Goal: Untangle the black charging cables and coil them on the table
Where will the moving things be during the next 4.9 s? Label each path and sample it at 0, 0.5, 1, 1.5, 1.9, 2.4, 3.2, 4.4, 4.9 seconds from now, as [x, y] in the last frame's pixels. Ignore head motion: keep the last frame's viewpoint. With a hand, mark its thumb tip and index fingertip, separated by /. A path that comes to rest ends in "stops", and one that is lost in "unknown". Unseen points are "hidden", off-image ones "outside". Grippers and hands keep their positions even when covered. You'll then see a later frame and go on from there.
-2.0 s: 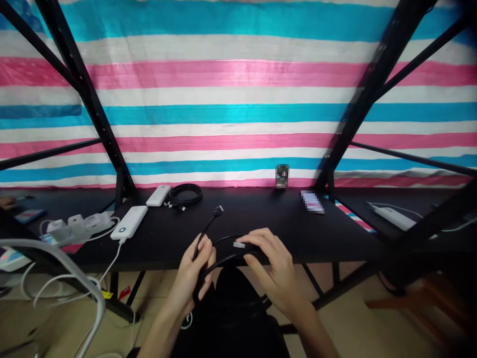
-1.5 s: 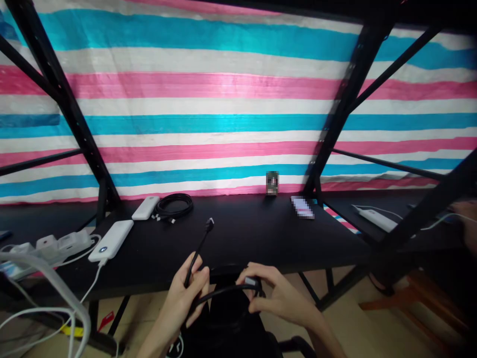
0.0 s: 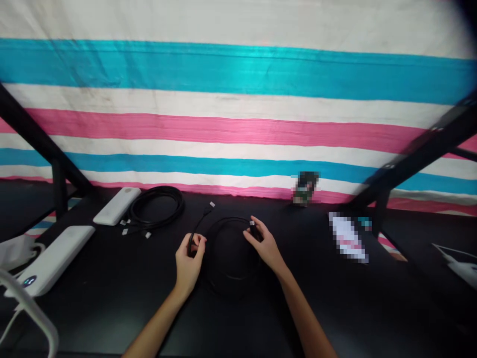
black charging cable: [227, 254] [241, 245] [232, 247] [230, 258] [250, 236] [221, 239] [200, 266] hidden outside
left hand: [205, 239]/[199, 248] [193, 231]/[190, 239] [27, 266]/[69, 253] [11, 269]/[32, 268] [215, 249]/[203, 248] [220, 258]/[213, 248] [191, 273]/[186, 268] unknown
right hand: [248, 231]/[250, 219] [282, 218]/[276, 217] [333, 224]/[317, 229] [338, 220]/[322, 227] [282, 214]/[271, 222] [235, 239]/[231, 234] [221, 303]/[213, 298] outside outside

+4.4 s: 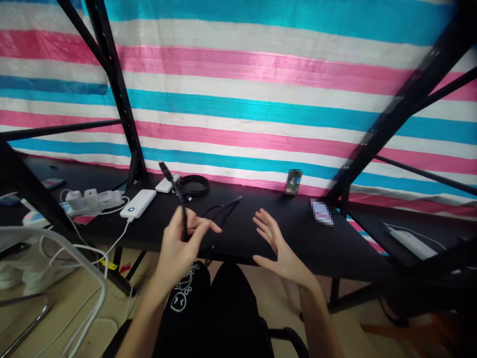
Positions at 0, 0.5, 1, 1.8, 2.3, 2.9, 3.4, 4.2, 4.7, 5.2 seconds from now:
black charging cable: [205, 212] [240, 219] [254, 234] [265, 263] [270, 238] [252, 224] [240, 205] [243, 222] [248, 210] [246, 200]
left hand: [207, 221]/[189, 230] [156, 182]/[173, 192] [206, 207]/[206, 220] [157, 207]/[164, 217] [229, 227]/[230, 235] [209, 185]/[215, 193] [230, 197]/[227, 201] [246, 183]/[253, 196] [242, 216]/[251, 209] [228, 192]/[227, 192]
right hand: [256, 248]/[262, 214] [309, 208]/[306, 211] [330, 214]/[322, 213] [373, 230]/[361, 226] [328, 218]/[314, 209] [322, 206]/[313, 198] [274, 203]/[265, 200] [257, 186]/[240, 177] [254, 204]/[245, 194] [265, 198]/[258, 203]

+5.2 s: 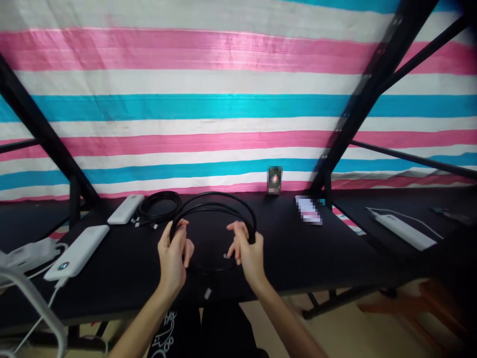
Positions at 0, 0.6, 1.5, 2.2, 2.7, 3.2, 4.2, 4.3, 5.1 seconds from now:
black charging cable: [213, 229] [219, 218] [219, 209] [216, 243] [209, 223] [225, 210] [221, 206] stops
left hand: [187, 224]/[187, 223] [202, 215]/[208, 213] [204, 210]/[205, 221] [213, 223]/[203, 232] [195, 209]/[188, 223] [211, 212]/[213, 215] [202, 214]/[202, 211] [202, 214]/[203, 211] [181, 209]/[180, 204]
right hand: [238, 222]/[231, 228] [230, 205]/[230, 217] [233, 206]/[234, 219] [220, 217]/[218, 215] [219, 212]/[221, 224] [240, 205]/[240, 217] [235, 205]/[233, 207] [232, 205]/[233, 206] [232, 210]/[237, 202]

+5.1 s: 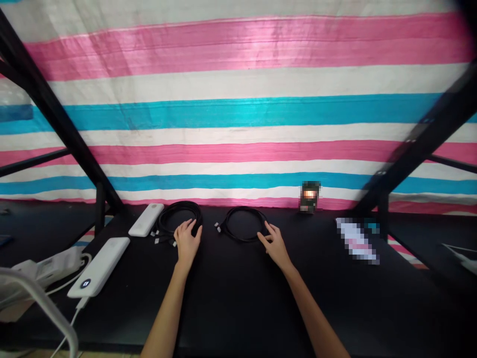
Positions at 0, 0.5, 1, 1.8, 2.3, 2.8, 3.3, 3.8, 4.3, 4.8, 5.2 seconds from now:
black charging cable: [180, 217] [180, 217] [177, 211] [182, 224] [179, 217] [135, 196] [181, 240] [205, 260] [221, 262] [225, 257] [240, 260]
left hand: [202, 227]/[201, 221] [194, 230]/[195, 228] [180, 211]/[182, 211] [199, 245]/[196, 234] [183, 226]/[184, 222] [108, 194]/[106, 192] [202, 248]/[204, 236] [189, 251]/[185, 245] [192, 262]/[194, 264] [187, 241]/[190, 237] [211, 244]/[223, 251]
right hand: [259, 233]/[263, 221] [259, 234]/[261, 225] [265, 231]/[261, 228] [263, 233]/[259, 230] [264, 235]/[260, 231] [263, 236]/[259, 232] [263, 237]/[259, 234] [258, 235]/[255, 233] [236, 257]/[236, 248] [248, 241]/[244, 236] [262, 243]/[265, 239]

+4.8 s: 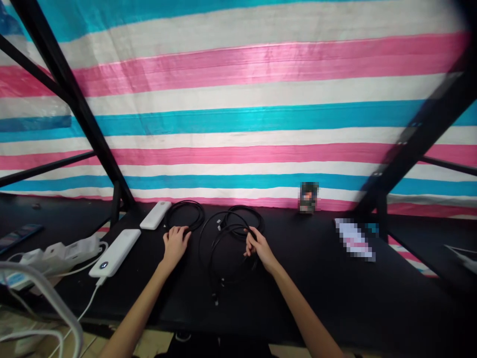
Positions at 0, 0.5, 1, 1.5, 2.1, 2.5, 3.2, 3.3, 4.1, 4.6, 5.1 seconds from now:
black charging cable: [226, 249] [240, 251] [245, 250] [232, 248] [218, 262] [222, 264] [228, 270] [230, 268] [218, 274] [233, 282] [243, 276]
left hand: [192, 233]/[194, 231] [213, 233]/[224, 241] [216, 236]/[217, 236] [170, 235]/[167, 257] [155, 255]/[156, 247] [83, 283]/[95, 310] [137, 267]/[139, 264] [138, 263]/[142, 262] [187, 250]/[189, 248] [208, 253]/[208, 256] [235, 253]/[230, 243]
right hand: [246, 233]/[244, 231] [259, 234]/[262, 232] [270, 220]/[263, 227] [272, 227]/[270, 226] [281, 226]/[281, 223] [300, 227]/[301, 216] [292, 223]/[289, 227] [290, 223]/[287, 228] [245, 242]/[236, 254] [241, 240]/[240, 249] [244, 238]/[249, 239]

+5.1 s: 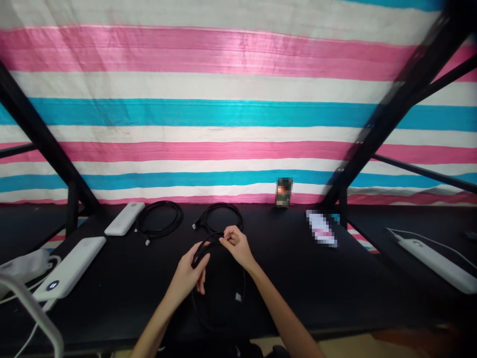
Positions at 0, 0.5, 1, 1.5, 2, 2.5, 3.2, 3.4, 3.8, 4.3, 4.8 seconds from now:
black charging cable: [219, 276] [206, 237] [229, 214] [220, 222] [230, 231] [239, 224] [218, 235] [216, 236] [220, 233] [225, 230] [221, 213]
left hand: [211, 253]/[208, 243] [190, 219]/[194, 214] [220, 236]/[215, 229] [197, 222]/[199, 218] [213, 232]/[211, 222] [218, 232]/[206, 222] [201, 228]/[197, 233] [199, 227]/[194, 233] [209, 231]/[204, 225] [213, 233]/[209, 227] [209, 228]/[201, 219]
right hand: [221, 237]/[227, 237] [223, 237]/[220, 243] [246, 218]/[243, 231] [237, 220]/[237, 226] [248, 220]/[249, 234] unknown

